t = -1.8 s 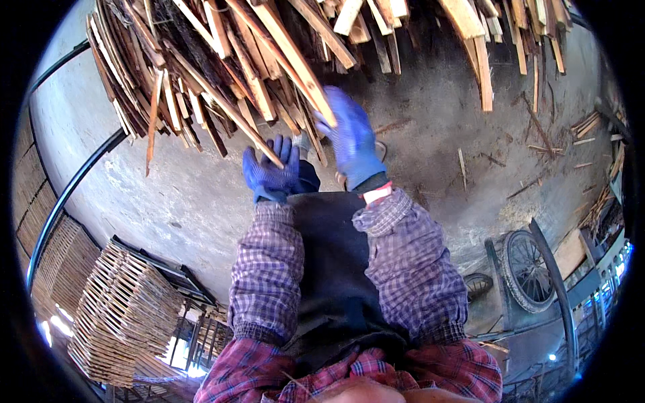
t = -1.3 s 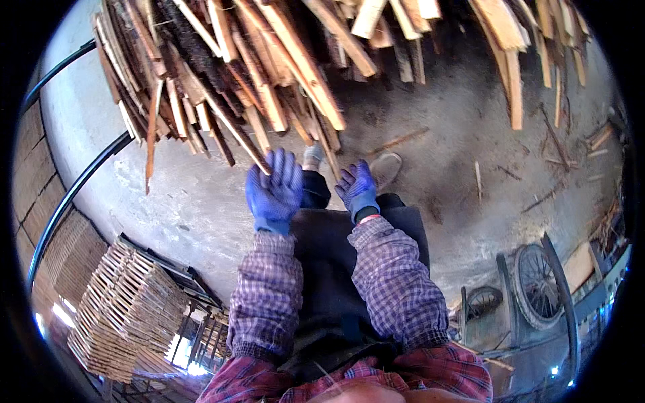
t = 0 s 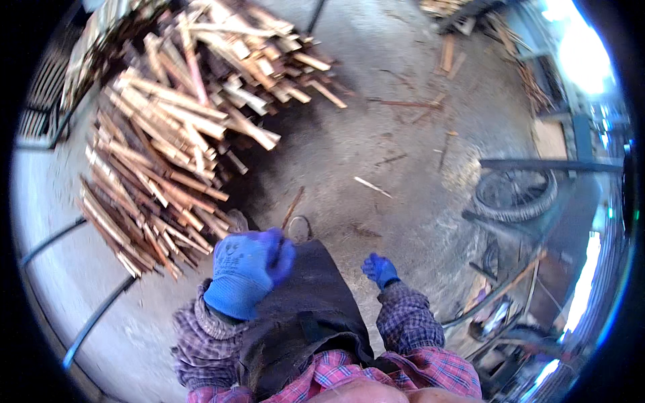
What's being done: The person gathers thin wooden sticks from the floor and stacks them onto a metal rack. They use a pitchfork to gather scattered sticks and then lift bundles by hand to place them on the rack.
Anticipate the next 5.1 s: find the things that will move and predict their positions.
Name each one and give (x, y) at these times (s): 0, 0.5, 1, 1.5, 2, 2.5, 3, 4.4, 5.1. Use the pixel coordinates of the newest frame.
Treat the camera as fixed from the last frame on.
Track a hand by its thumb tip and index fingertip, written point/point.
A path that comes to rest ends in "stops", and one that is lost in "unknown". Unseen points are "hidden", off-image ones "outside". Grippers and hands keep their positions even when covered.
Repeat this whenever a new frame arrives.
wooden-handled pitchfork: (507, 287) (507, 287) (507, 287) (507, 287) (507, 287) (507, 287) (511, 291) (498, 300) (483, 308)
left hand: (288, 253)/(280, 248) outside unknown
right hand: (374, 255)/(366, 262) (349, 335)/(338, 338) (327, 345)/(316, 343) (346, 364)/(335, 361) (347, 359)/(335, 357) (360, 346)/(349, 343) (417, 340)/(410, 341) (493, 327)/(493, 320) (468, 332)/(469, 330)

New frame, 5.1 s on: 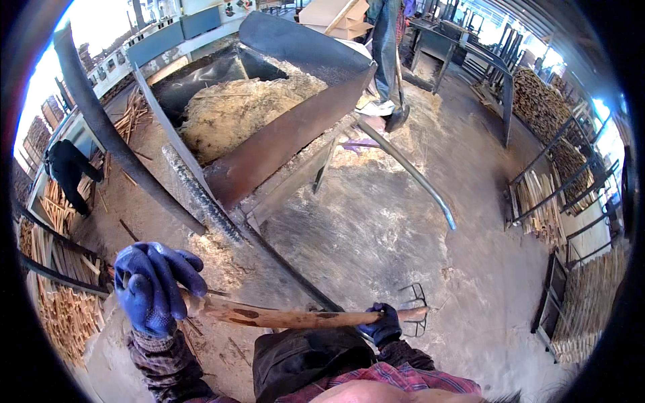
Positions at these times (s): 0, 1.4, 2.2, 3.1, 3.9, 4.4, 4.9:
wooden-handled pitchfork: (338, 319) (205, 357) (176, 312) (104, 286) (101, 195) (98, 179) (101, 174)
right hand: (380, 308)/(375, 311) (225, 348)/(222, 349) (196, 310)/(199, 308) (98, 275)/(98, 278) (104, 178)/(102, 182) (101, 166)/(99, 169) (104, 155)/(103, 159)

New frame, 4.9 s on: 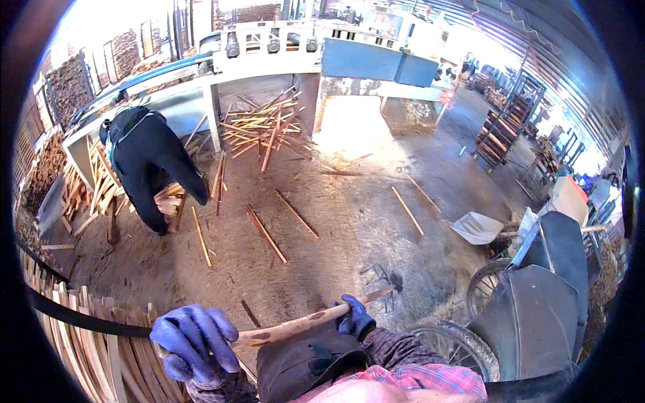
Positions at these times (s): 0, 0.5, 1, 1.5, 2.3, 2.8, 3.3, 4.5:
wooden-handled pitchfork: (321, 317) (319, 302) (354, 243) (394, 229) (359, 257) (323, 273) (333, 216) (289, 179)
left hand: (174, 361)/(210, 369) (162, 298)/(202, 323) (269, 106)/(291, 158) (404, 71)/(410, 114) (282, 112)/(305, 163) (248, 201)/(222, 169) (263, 97)/(268, 96) (233, 87)/(230, 89)
right hand: (349, 295)/(341, 301) (347, 290)/(335, 296) (367, 266)/(356, 270) (389, 263)/(390, 266) (370, 278)/(369, 278) (359, 279)/(359, 281) (355, 259)/(356, 259) (333, 237)/(335, 237)

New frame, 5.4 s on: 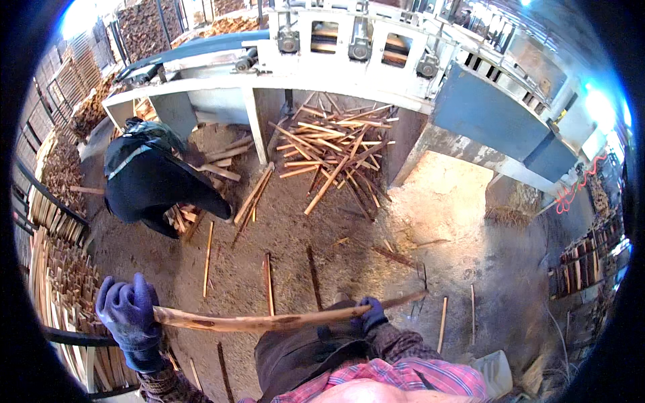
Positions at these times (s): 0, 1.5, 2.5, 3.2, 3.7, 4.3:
wooden-handled pitchfork: (322, 317) (316, 205) (347, 140) (346, 161) (338, 155) (339, 189)
loose pile of thin wooden sticks: (335, 147) (335, 147) (328, 142) (336, 146) (327, 142) (324, 155)
left hand: (143, 287)/(137, 276) (229, 356)/(219, 364) (347, 152)/(351, 158) (357, 209)/(363, 216) (342, 194)/(348, 201) (350, 243)/(357, 249)
right hand: (366, 298)/(364, 304) (304, 192)/(305, 195) (345, 140)/(346, 143) (341, 175)/(343, 178) (338, 166)/(340, 168) (338, 187)/(341, 190)

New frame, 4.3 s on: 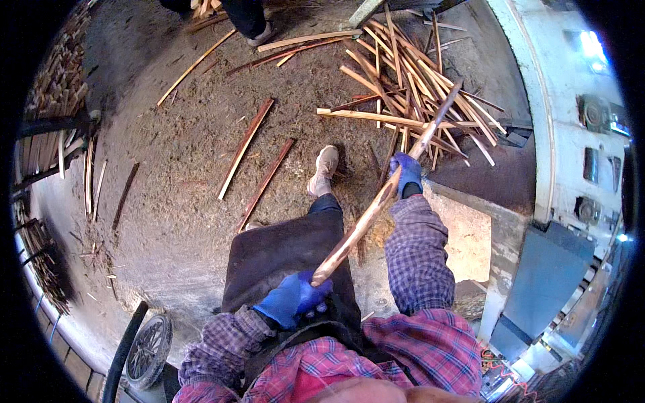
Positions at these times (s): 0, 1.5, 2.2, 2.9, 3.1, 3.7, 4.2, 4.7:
wooden-handled pitchfork: (398, 174) (349, 171) (379, 147) (348, 182) (310, 208) (291, 214) (373, 151) (330, 178)
loose pile of thin wooden sticks: (418, 93) (414, 106) (424, 95) (413, 131) (377, 162) (371, 127) (400, 105) (386, 133)
left hand: (330, 283)/(329, 290) (188, 298)/(177, 290) (210, 275)/(203, 264) (212, 318)/(195, 310) (176, 318)/(164, 309) (148, 338)/(141, 335) (258, 268)/(249, 256) (202, 327)/(187, 320)
right hand: (396, 152)/(393, 157) (336, 157)/(334, 168) (366, 138)/(365, 143) (346, 158)/(341, 164) (313, 183)/(308, 190) (237, 235)/(239, 236) (379, 127)/(376, 131) (320, 166)/(316, 172)

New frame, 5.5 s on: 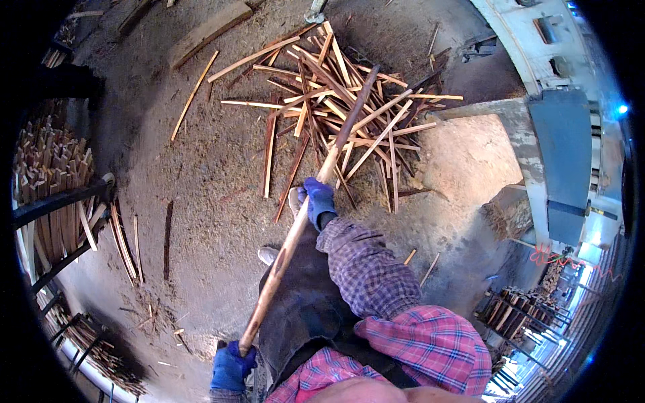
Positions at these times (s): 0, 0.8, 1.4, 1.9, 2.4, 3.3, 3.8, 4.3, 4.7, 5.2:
wooden-handled pitchfork: (319, 186) (293, 208) (217, 282) (241, 264) (228, 277) (178, 283) (179, 293) (158, 329) (168, 323) (205, 288)
loose pile of thin wooden sticks: (348, 109) (314, 125) (227, 190) (271, 171) (237, 182) (195, 213) (201, 235) (177, 286) (185, 280) (182, 266)
left hand: (253, 350)/(244, 353) (230, 346)/(218, 344) (172, 368)/(166, 364) (182, 371)/(177, 368) (178, 371)/(172, 366) (133, 361)/(128, 356) (135, 363)/(129, 356) (120, 373)/(119, 372) (123, 375)/(120, 372) (165, 335)/(160, 329)
right hand: (308, 177)/(309, 184) (295, 179)/(295, 183) (244, 245)/(244, 250) (240, 246)/(241, 247) (258, 230)/(259, 233) (192, 263)/(192, 269) (184, 273)/(183, 278) (151, 318)/(151, 320) (148, 330)/(148, 330) (225, 262)/(226, 266)

